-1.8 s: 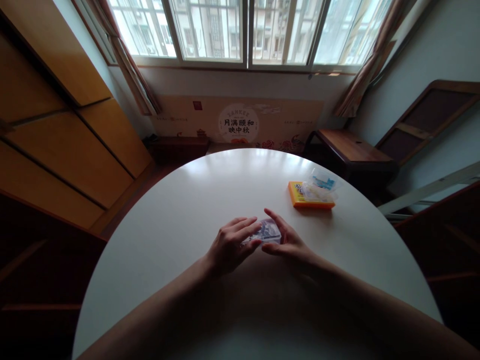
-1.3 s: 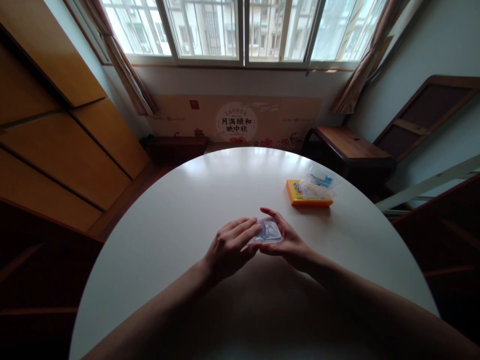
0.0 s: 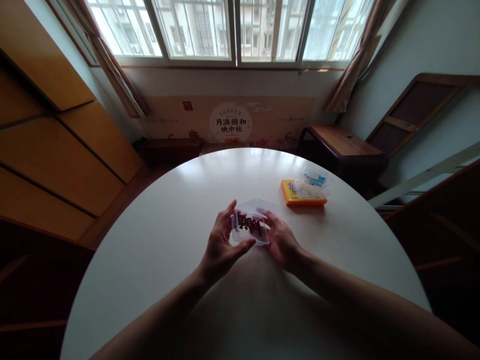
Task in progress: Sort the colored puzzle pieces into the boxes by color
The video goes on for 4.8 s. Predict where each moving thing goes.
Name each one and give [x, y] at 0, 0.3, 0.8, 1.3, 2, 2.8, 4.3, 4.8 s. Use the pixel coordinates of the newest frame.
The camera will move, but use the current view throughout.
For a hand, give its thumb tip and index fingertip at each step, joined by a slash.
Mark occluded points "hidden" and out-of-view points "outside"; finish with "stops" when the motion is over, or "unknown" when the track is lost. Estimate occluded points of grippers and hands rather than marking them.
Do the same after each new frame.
clear plastic hinged box: [251, 225] [244, 222] [241, 223] [245, 217] [184, 188] [179, 193] [185, 191] [185, 191]
small clear plastic box with label: [314, 179] [314, 179] [314, 179] [314, 179] [314, 179] [314, 179] [248, 230] [251, 229]
brown puzzle pieces: [248, 223] [249, 224] hidden hidden hidden [192, 212] [207, 208] [207, 208]
blue puzzle pieces: [315, 181] [315, 181] [315, 181] [315, 181] [315, 181] [315, 181] [249, 231] [253, 230]
left hand: [254, 240]/[235, 202] [251, 237]/[237, 207] [242, 229]/[249, 208] [243, 228]/[253, 211] [186, 195]/[168, 184] [177, 203]/[162, 188] [238, 239]/[247, 226] [240, 241]/[254, 229]
right hand: [265, 209]/[258, 207] [258, 205]/[245, 209] [235, 202]/[234, 205] [243, 204]/[239, 202] [215, 189]/[215, 200] [195, 211]/[191, 210] [240, 245]/[237, 218] [242, 242]/[242, 220]

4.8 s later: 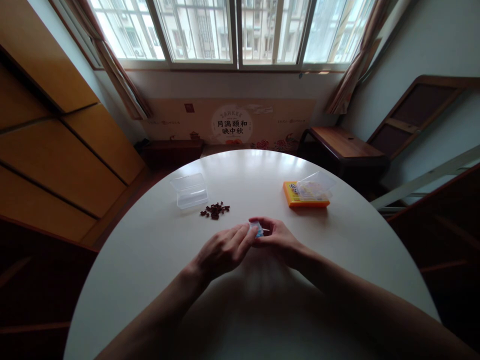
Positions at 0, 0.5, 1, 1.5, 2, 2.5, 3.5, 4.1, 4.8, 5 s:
small clear plastic box with label: [255, 231] [242, 232] [246, 218] [245, 224] [249, 220] [183, 195] [183, 194] [220, 183] [215, 187] [215, 187]
blue puzzle pieces: [258, 232] [243, 238] [247, 220] [247, 223] [247, 226] [237, 219] [217, 205] stops
left hand: [248, 242]/[262, 230] [236, 210]/[234, 211] [253, 228]/[234, 206] [246, 230]/[255, 216] [248, 230]/[256, 216] [195, 202]/[168, 189] [188, 200]/[167, 192] [185, 203]/[172, 193] [206, 211]/[199, 198] [210, 215]/[206, 203]
right hand: [251, 243]/[249, 222] [251, 256]/[245, 216] [257, 220]/[253, 208] [241, 206]/[239, 207] [244, 208]/[243, 207] [231, 185]/[229, 199] [214, 191]/[212, 193] [228, 181]/[228, 177] [298, 188]/[285, 167] [320, 196]/[305, 173]

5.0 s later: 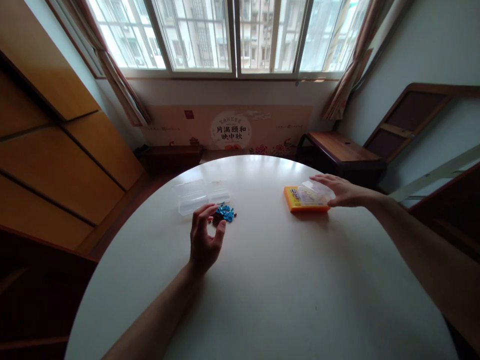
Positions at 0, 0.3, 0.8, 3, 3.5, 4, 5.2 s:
clear plastic hinged box: [317, 190] [298, 201] [253, 241] [244, 228] [241, 222] [200, 198] [220, 202]
left hand: [222, 221]/[219, 209] [236, 229]/[230, 213] [248, 252]/[252, 232] [258, 238]/[252, 208] [259, 234]/[237, 204] [211, 208]/[172, 193] [222, 217]/[200, 198]
right hand: [328, 201]/[311, 177] [302, 216]/[288, 193] [257, 256]/[247, 226] unknown

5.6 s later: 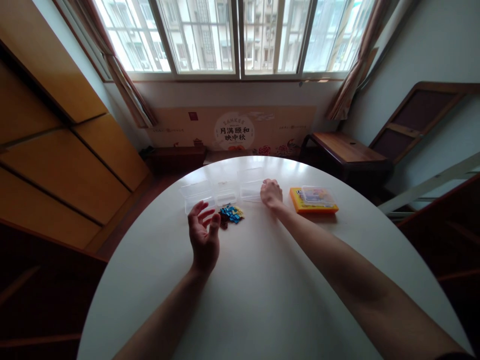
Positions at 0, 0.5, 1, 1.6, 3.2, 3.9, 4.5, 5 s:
clear plastic hinged box: [252, 190] [229, 188] stops
clear plastic hinged box: [316, 195] [316, 195] [315, 192] [256, 233] [250, 242] [228, 229] [196, 207] [203, 208]
yellow puzzle pieces: hidden hidden hidden [262, 227] hidden [246, 234] [242, 221] [240, 211]
left hand: [218, 214]/[204, 202] [215, 213]/[205, 203] [224, 215]/[212, 203] [257, 246]/[255, 221] [262, 253]/[251, 225] [244, 243]/[212, 218] [202, 216]/[178, 207] [202, 214]/[183, 206]
right hand: [263, 184]/[261, 183] [240, 184]/[238, 184] [308, 203]/[305, 176] [260, 250]/[251, 213] unknown

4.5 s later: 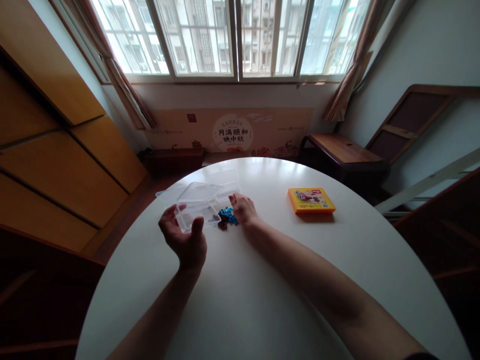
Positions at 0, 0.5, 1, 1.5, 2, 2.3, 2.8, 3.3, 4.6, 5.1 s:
clear plastic hinged box: [197, 208] [203, 208] [255, 174] [255, 183] stops
orange plastic case with picture lid: [311, 201] [311, 201] [311, 201] [311, 201] [311, 201] [283, 235] [271, 242] [252, 238] [238, 206] [256, 210]
yellow puzzle pieces: [240, 222] [238, 212] stops
green puzzle pieces: hidden hidden hidden hidden hidden hidden [265, 248] [261, 250] [247, 220] [252, 225]
left hand: [202, 217]/[178, 209] [202, 215]/[183, 207] [214, 218]/[202, 204] [216, 219]/[207, 204] [236, 225]/[227, 209] [266, 262]/[261, 226] [255, 239]/[257, 229] [227, 216]/[231, 222] [259, 243]/[222, 201] [264, 243]/[255, 209]
right hand: [229, 197]/[232, 205] [238, 194]/[238, 191] [262, 177]/[259, 176] [258, 185]/[260, 176] [322, 214]/[310, 188] [303, 249]/[282, 216] [285, 262]/[282, 208] [277, 228]/[267, 226] [255, 210]/[244, 208] [253, 208]/[244, 207]

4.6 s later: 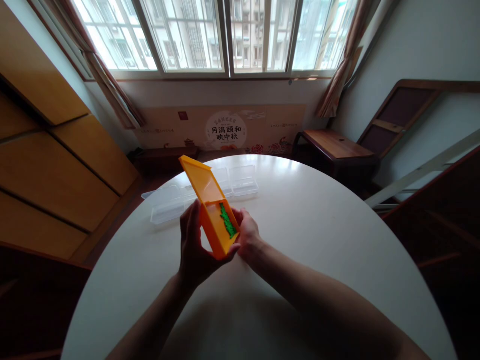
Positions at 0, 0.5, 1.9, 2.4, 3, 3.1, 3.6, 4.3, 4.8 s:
orange plastic case with picture lid: [213, 208] [231, 211] [221, 211] [198, 202] [202, 207] [203, 209] [210, 210] [223, 197] [241, 208]
green puzzle pieces: [227, 221] [236, 226] [245, 220] hidden hidden hidden hidden [239, 210] [239, 210]
left hand: [240, 244]/[196, 203] [246, 244]/[231, 210] [244, 233]/[183, 204] [188, 204]/[174, 187] [189, 216]/[174, 188] [188, 219]/[176, 189] [200, 222]/[176, 189] [202, 212]/[191, 194] [209, 216]/[213, 213]
right hand: [241, 209]/[230, 208] [240, 208]/[229, 207] [248, 204]/[244, 206] [245, 191]/[246, 200] [228, 211]/[223, 208] [227, 210]/[220, 206] [235, 231]/[230, 207] [250, 189]/[248, 188] [260, 194]/[261, 192]

